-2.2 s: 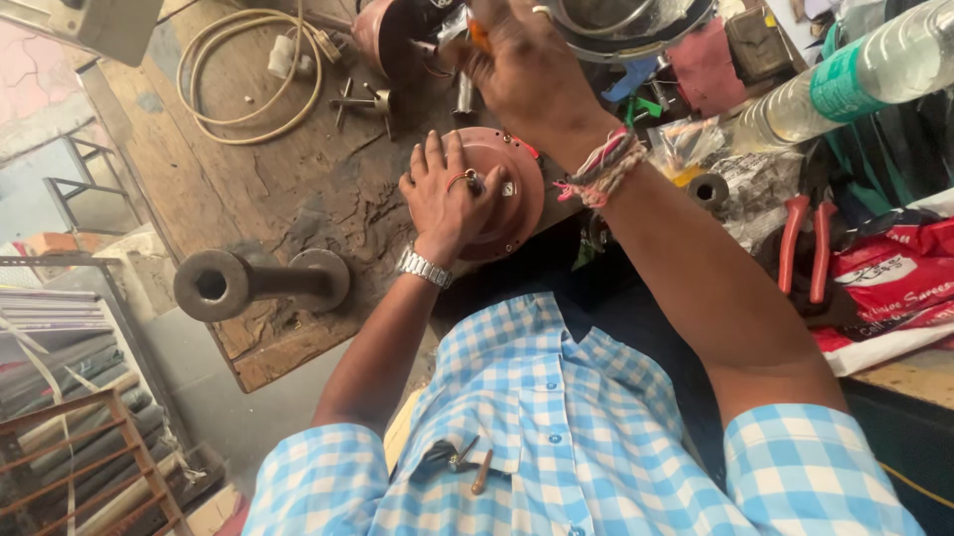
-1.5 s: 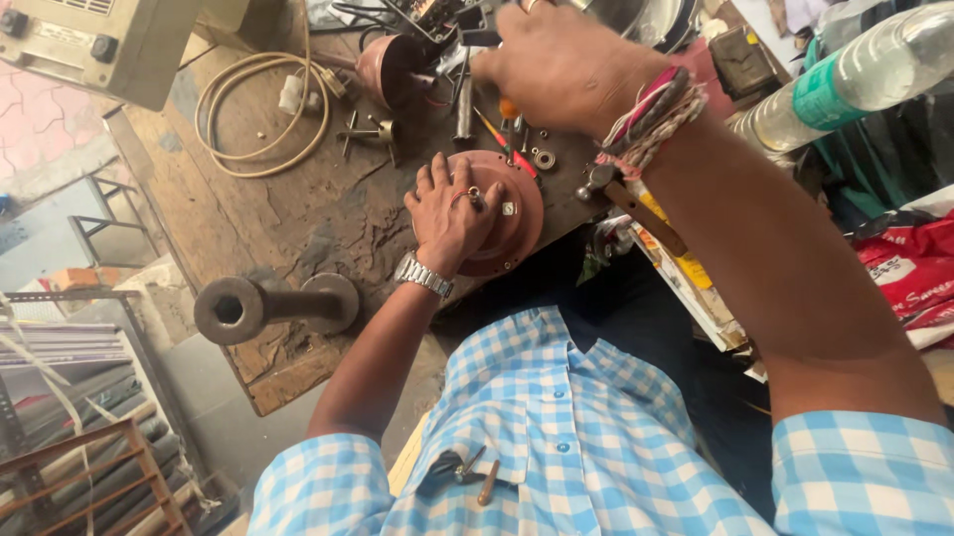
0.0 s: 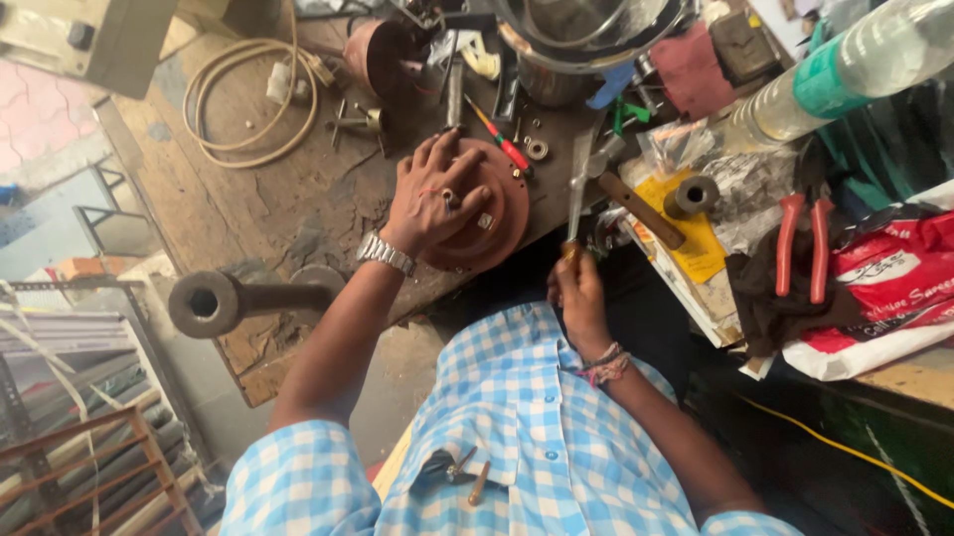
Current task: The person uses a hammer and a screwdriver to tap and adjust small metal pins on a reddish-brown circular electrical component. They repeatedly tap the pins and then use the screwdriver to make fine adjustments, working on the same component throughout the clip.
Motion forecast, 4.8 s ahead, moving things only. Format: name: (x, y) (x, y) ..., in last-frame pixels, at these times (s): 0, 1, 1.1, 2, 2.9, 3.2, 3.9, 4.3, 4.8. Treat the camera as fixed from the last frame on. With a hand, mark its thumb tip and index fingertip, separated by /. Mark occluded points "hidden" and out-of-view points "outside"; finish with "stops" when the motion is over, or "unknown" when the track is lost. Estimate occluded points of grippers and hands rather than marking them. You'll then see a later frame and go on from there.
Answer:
orange-handled screwdriver: (574, 223) (589, 148) (590, 145) (556, 148) (520, 120) (514, 119) (503, 138) (501, 109) (505, 123)
right hand: (556, 261)/(554, 246) (609, 146)/(649, 93) (605, 146)/(640, 93) (570, 146)/(563, 104) (507, 126)/(497, 70) (503, 126)/(498, 74) (483, 143)/(471, 81) (482, 125)/(476, 52) (486, 159)/(471, 106)

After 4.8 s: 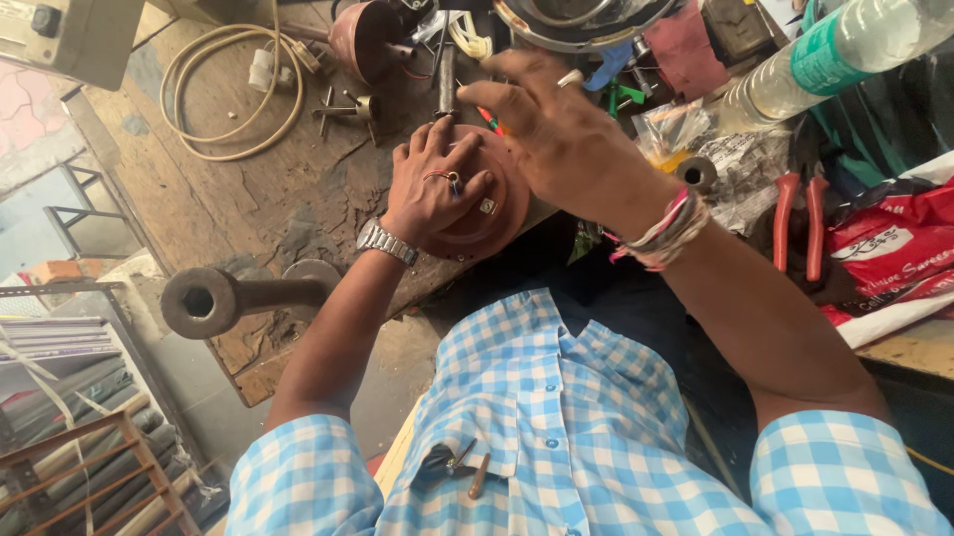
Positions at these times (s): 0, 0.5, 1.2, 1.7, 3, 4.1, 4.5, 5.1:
orange-handled screwdriver: (510, 107) (519, 95) (515, 109) (516, 86) (520, 104) (515, 113) stops
right hand: (489, 146)/(474, 89) (504, 112)/(488, 39) (499, 127)/(486, 70) (498, 112)/(480, 36) (497, 121)/(492, 52) (509, 133)/(480, 73) (511, 128)/(486, 77) (505, 124)/(472, 83)

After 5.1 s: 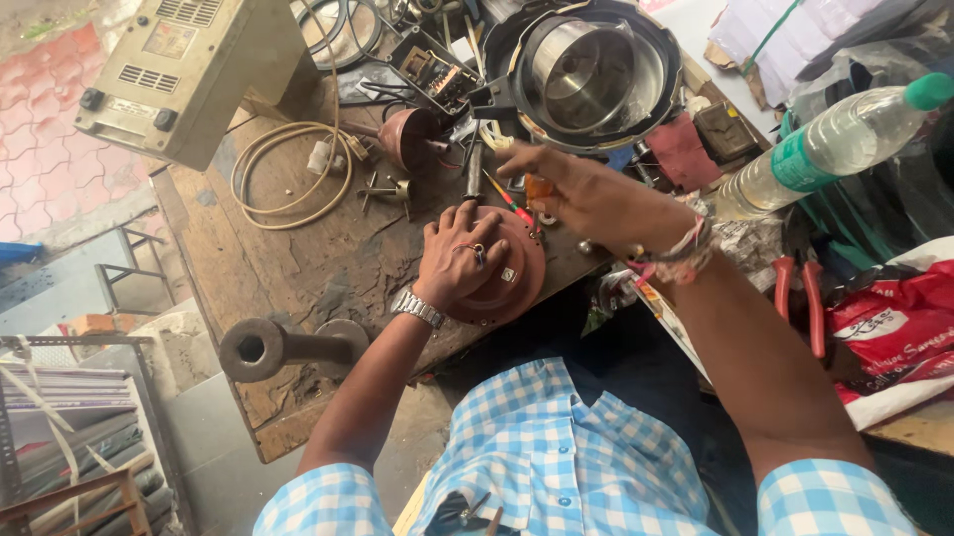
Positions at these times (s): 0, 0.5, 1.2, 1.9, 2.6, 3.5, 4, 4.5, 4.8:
orange-handled screwdriver: (537, 191) (556, 180) (590, 196) (582, 197) (548, 222) (549, 208) (559, 217) (546, 226) (551, 221)
left hand: (503, 247)/(496, 216) (500, 242)/(490, 216) (500, 232)/(489, 198) (498, 235)/(484, 202) stops
right hand: (531, 202)/(508, 169) (544, 181)/(552, 142) (571, 199)/(588, 152) (548, 200)/(591, 141) (526, 229)/(519, 173) (537, 230)/(522, 172) (542, 228)/(542, 164) (536, 243)/(525, 189) (535, 233)/(524, 181)

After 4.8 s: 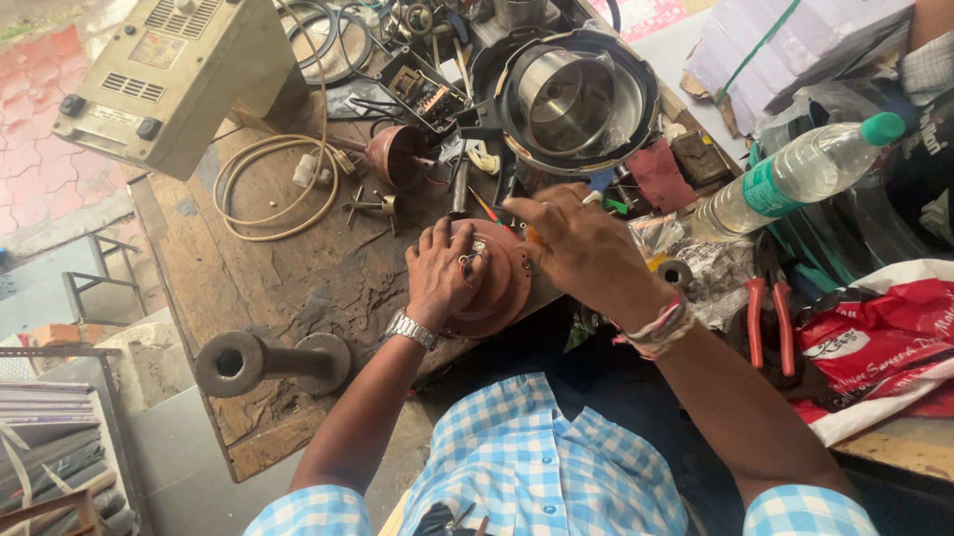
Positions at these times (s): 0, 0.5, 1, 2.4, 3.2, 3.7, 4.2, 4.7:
orange-handled screwdriver: (534, 237) (528, 236) (537, 222) (548, 203) (536, 207) (558, 218) (534, 199) (552, 213)
right hand: (518, 247)/(508, 197) (526, 248)/(501, 212) (535, 224)/(518, 190) (535, 210)/(530, 174) (523, 218)/(507, 226) (543, 187)/(539, 194) (532, 225)/(501, 233) (532, 184)/(529, 194)

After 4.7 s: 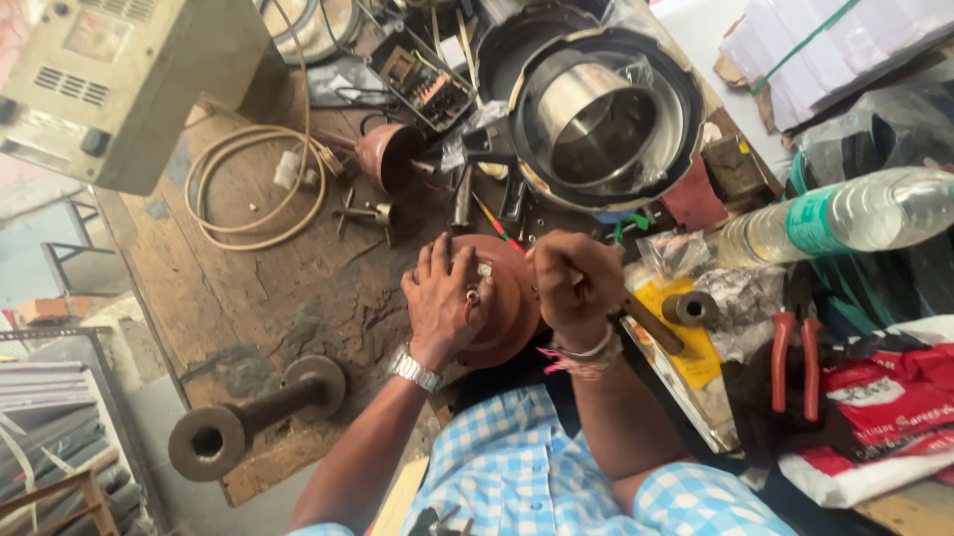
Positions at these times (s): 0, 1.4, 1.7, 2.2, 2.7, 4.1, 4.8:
orange-handled screwdriver: (569, 278) (584, 297) (572, 293) (565, 284) (563, 278) (559, 255) (547, 258)
left hand: (486, 282)/(466, 248) (496, 293)/(483, 251) (498, 293)/(484, 252) (500, 292)/(486, 253) stops
right hand: (547, 244)/(543, 251) (601, 266)/(595, 272) (576, 268)/(569, 277) (570, 316)/(554, 309) (565, 313)/(554, 307) (546, 276)/(534, 274) (527, 238)/(527, 253)

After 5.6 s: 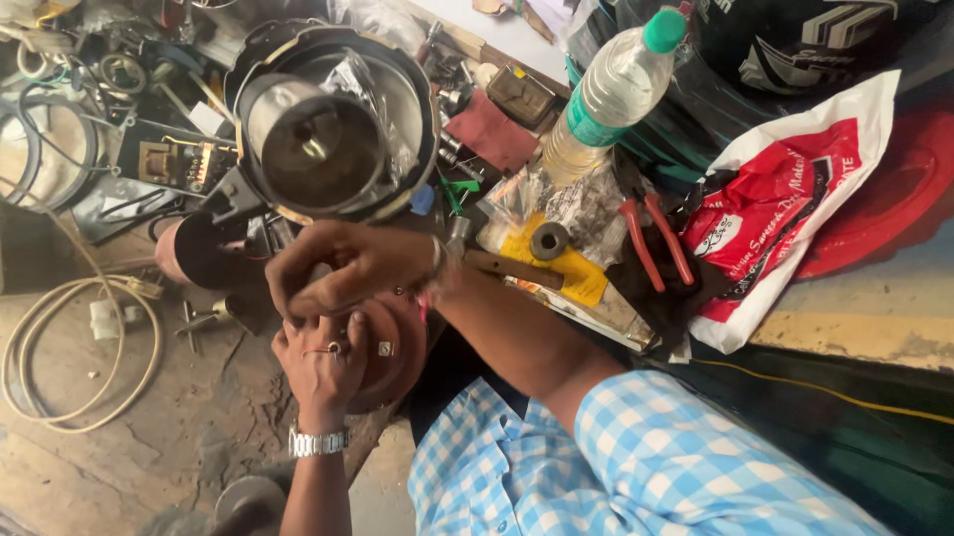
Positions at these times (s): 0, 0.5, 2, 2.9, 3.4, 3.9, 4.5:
reddish-brown circular motor housing: (364, 351) (367, 360) (349, 375) (343, 348) stops
orange-handled screwdriver: (322, 277) (364, 284) (518, 216) (487, 234) stops
ball-peen hammer with wooden handle: (504, 266) (504, 266) (504, 266) (470, 289) (443, 316) (362, 356) (357, 356)
left hand: (358, 322)/(343, 300) (364, 329)/(344, 297) (254, 352)/(319, 300) (383, 355)/(288, 330) (389, 362)/(299, 318) (387, 374)/(306, 315) (406, 355)/(298, 338)
right hand: (308, 315)/(305, 323) (331, 267)/(338, 264) (538, 213)/(539, 199) (501, 303)/(483, 270) (462, 327)/(460, 285) (383, 349)/(365, 298) (382, 352)/(363, 300)

